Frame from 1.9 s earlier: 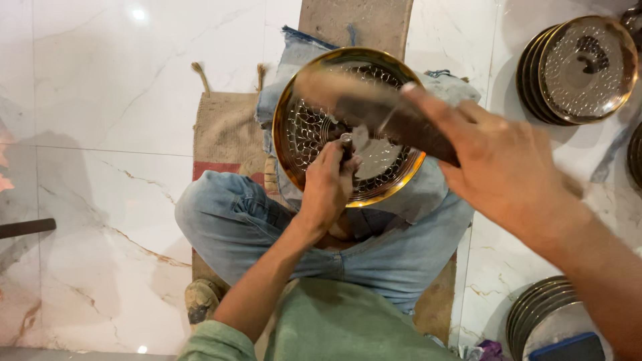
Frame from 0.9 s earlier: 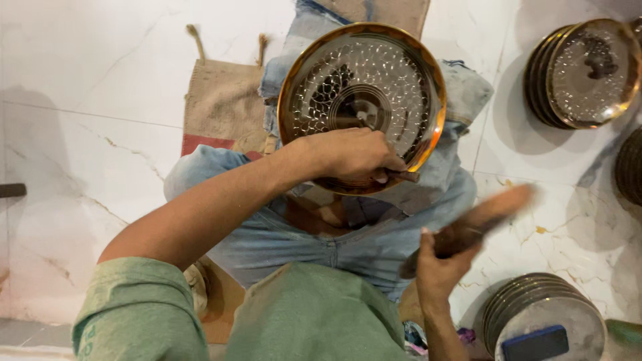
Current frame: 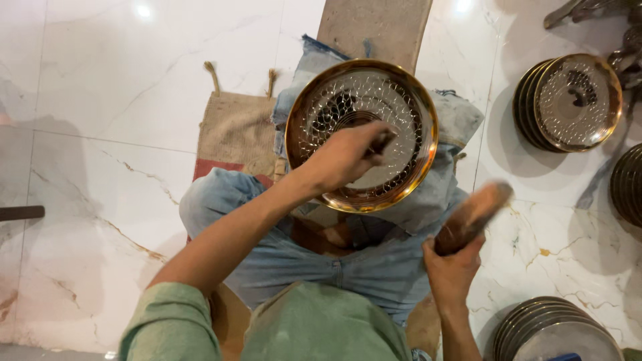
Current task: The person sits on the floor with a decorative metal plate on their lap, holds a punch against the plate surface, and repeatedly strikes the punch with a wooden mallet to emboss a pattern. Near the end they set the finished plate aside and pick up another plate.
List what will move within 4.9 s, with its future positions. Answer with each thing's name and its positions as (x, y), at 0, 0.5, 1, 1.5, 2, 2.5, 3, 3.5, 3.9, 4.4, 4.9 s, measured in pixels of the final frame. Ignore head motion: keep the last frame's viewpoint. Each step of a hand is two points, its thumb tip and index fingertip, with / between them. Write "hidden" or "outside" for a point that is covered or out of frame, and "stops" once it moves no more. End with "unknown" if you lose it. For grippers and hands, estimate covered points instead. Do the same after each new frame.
wooden mallet: (466, 224) (505, 172) (468, 125) (422, 237) (422, 202) (435, 143) (425, 148) (429, 215) (436, 225) (418, 198) (416, 144)
metal punch: (379, 143) (399, 140) (362, 131) (373, 166) (366, 160) (321, 137) (335, 135) (363, 164) (365, 154) (358, 151) (311, 135)
left hand: (383, 159)/(391, 130) (385, 155)/(408, 133) (355, 148)/(373, 123) (360, 177)/(386, 167) (354, 172)/(384, 153) (328, 148)/(325, 124) (338, 151)/(342, 123) (347, 179)/(374, 161) (349, 169)/(377, 149) (346, 164)/(371, 143) (319, 145)/(313, 123)
right hand: (431, 236)/(474, 220) (474, 209)/(512, 164) (457, 152)/(489, 77) (401, 257)/(441, 227) (416, 224)/(455, 188) (423, 152)/(385, 84) (435, 179)/(425, 118) (413, 236)/(448, 199) (407, 239)/(463, 210) (403, 220)/(436, 184) (429, 158)/(376, 114)

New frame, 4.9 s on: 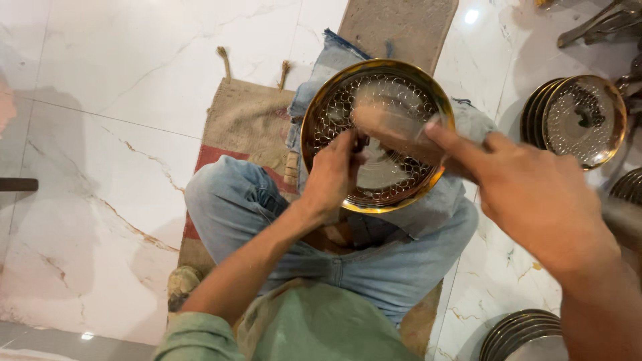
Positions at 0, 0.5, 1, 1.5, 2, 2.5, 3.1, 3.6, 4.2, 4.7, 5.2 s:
wooden mallet: (481, 165) (477, 167) (496, 202) (473, 226) (462, 177) (482, 170) (495, 174) (454, 222) (536, 198) (475, 179) (423, 174)
metal punch: (358, 143) (354, 145) (395, 165) (390, 153) (382, 149) (336, 161) (364, 153) (401, 179) (385, 150) (360, 148) (336, 177)
left hand: (366, 154)/(362, 131) (365, 156)/(355, 137) (382, 178)/(401, 160) (381, 166)/(402, 143) (373, 163)/(388, 144) (348, 158)/(340, 148) (362, 166)/(363, 155) (387, 191)/(409, 176) (379, 166)/(390, 141) (363, 162)/(368, 136) (348, 172)/(338, 155)
right hand: (493, 181)/(441, 130) (473, 184)/(440, 120) (464, 226)/(512, 190) (441, 249)/(496, 215) (465, 204)/(475, 155) (465, 166)/(394, 128) (492, 186)/(447, 133) (457, 255)/(472, 211) (479, 212)/(548, 189) (478, 191)/(450, 143) (436, 184)/(365, 140)

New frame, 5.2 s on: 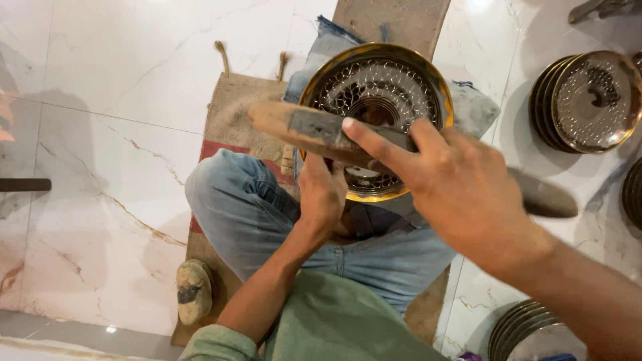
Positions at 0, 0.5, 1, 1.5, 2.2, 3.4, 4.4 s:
wooden mallet: (406, 155) (473, 209) (457, 232) (459, 229) (455, 218) (415, 126) (459, 217)
metal punch: (329, 163) (255, 128) (295, 129) (241, 163) (254, 124) (331, 157) (396, 172)
left hand: (341, 159)/(330, 142) (265, 129)/(261, 113) (304, 129)/(297, 115) (240, 178)/(232, 158) (266, 130)/(258, 118) (348, 150)/(334, 145) (385, 181)/(401, 168)
right hand: (421, 165)/(348, 123) (442, 217)/(497, 187) (435, 236)/(468, 211) (438, 229)/(465, 210) (419, 220)/(458, 206) (431, 133)/(358, 100) (440, 230)/(481, 199)

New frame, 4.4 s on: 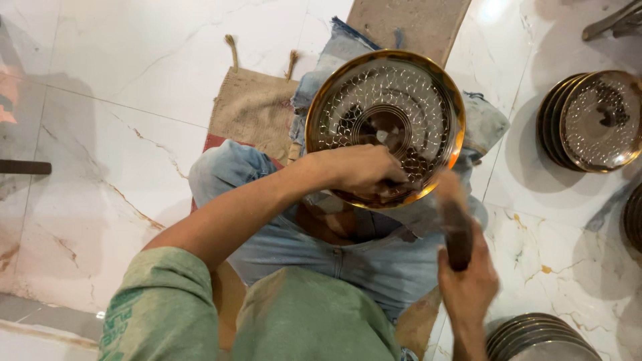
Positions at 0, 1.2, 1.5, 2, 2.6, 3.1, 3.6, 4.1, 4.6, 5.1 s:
wooden mallet: (457, 236) (433, 142) (489, 189) (500, 277) (461, 261) (467, 191) (432, 132) (486, 220) (449, 269) (497, 244)
metal punch: (397, 188) (339, 152) (333, 164) (413, 191) (408, 194) (346, 160) (355, 156) (404, 173) (415, 184) (411, 190)
left hand: (386, 196)/(402, 184) (353, 162)/(344, 154) (346, 163)/(334, 157) (394, 203)/(426, 183) (389, 204)/(418, 193) (366, 172)/(353, 157) (367, 167)/(357, 150) (384, 188)/(408, 173) (397, 200)/(427, 183) (392, 199)/(422, 189)
right hand: (438, 247)/(480, 220) (440, 167)/(404, 95) (456, 186)/(397, 129) (441, 260)/(519, 251) (428, 269)/(462, 254) (463, 217)/(483, 161) (451, 169)/(423, 88) (463, 240)/(502, 201) (416, 273)/(462, 261) (452, 247)/(502, 232)

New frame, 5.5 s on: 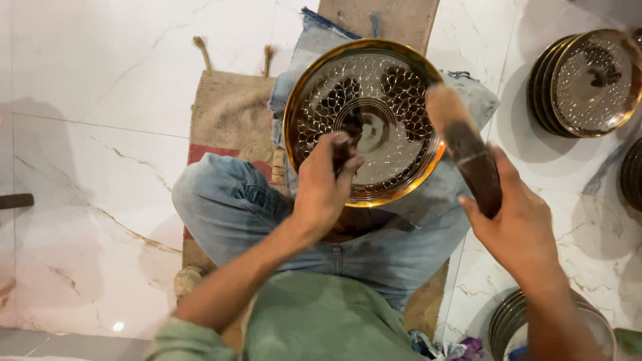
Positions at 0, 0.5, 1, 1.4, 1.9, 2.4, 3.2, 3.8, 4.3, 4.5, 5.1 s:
wooden mallet: (475, 168) (431, 118) (473, 169) (445, 235) (514, 242) (476, 160) (433, 116) (506, 190) (441, 229) (493, 252) (497, 205)
metal punch: (341, 148) (334, 158) (388, 161) (402, 190) (408, 182) (372, 150) (335, 156) (368, 155) (402, 185) (410, 162) (401, 164)
left hand: (361, 163)/(352, 143) (352, 164)/(338, 152) (381, 180)/(392, 157) (389, 200)/(413, 185) (389, 193)/(418, 181) (373, 167)/(379, 144) (354, 160)/(342, 156) (377, 168)/(383, 145) (390, 194)/(411, 179) (397, 179)/(418, 157) (387, 179)/(409, 160)
right hand: (461, 199)/(497, 142) (447, 155)/(425, 87) (463, 199)/(485, 144) (436, 248)/(467, 224) (464, 238)/(527, 233) (480, 195)/(480, 137) (441, 142)/(430, 68) (477, 182)/(491, 128) (435, 249)/(474, 226) (441, 245)/(488, 238) (456, 220)/(502, 191)

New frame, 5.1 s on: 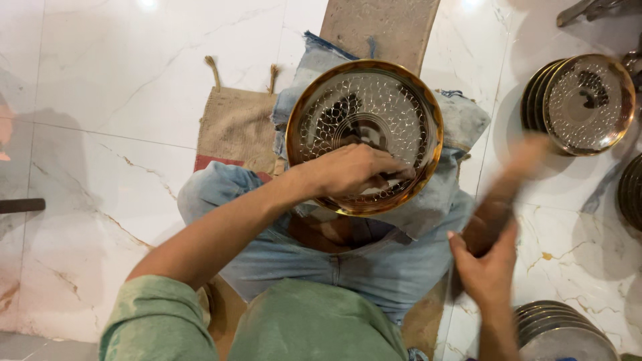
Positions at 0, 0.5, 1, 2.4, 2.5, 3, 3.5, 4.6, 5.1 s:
wooden mallet: (492, 216) (460, 156) (429, 122) (471, 235) (514, 246) (492, 193) (406, 137) (441, 143) (486, 184)
metal punch: (397, 174) (350, 157) (333, 167) (401, 172) (401, 172) (379, 153) (331, 164) (349, 152) (376, 158)
left hand: (384, 188)/(405, 171) (360, 167)/(352, 151) (351, 168)/(339, 166) (385, 185)/(414, 163) (385, 187)/(415, 165) (377, 167)/(385, 143) (351, 167)/(337, 166) (362, 163)/(355, 155) (378, 172)/(380, 154)
right hand: (451, 230)/(495, 201) (487, 184)/(438, 129) (435, 156)/(419, 88) (440, 244)/(495, 225) (455, 242)/(516, 230) (473, 196)/(482, 146) (429, 182)/(402, 103) (462, 160)/(409, 116) (484, 199)/(474, 143)

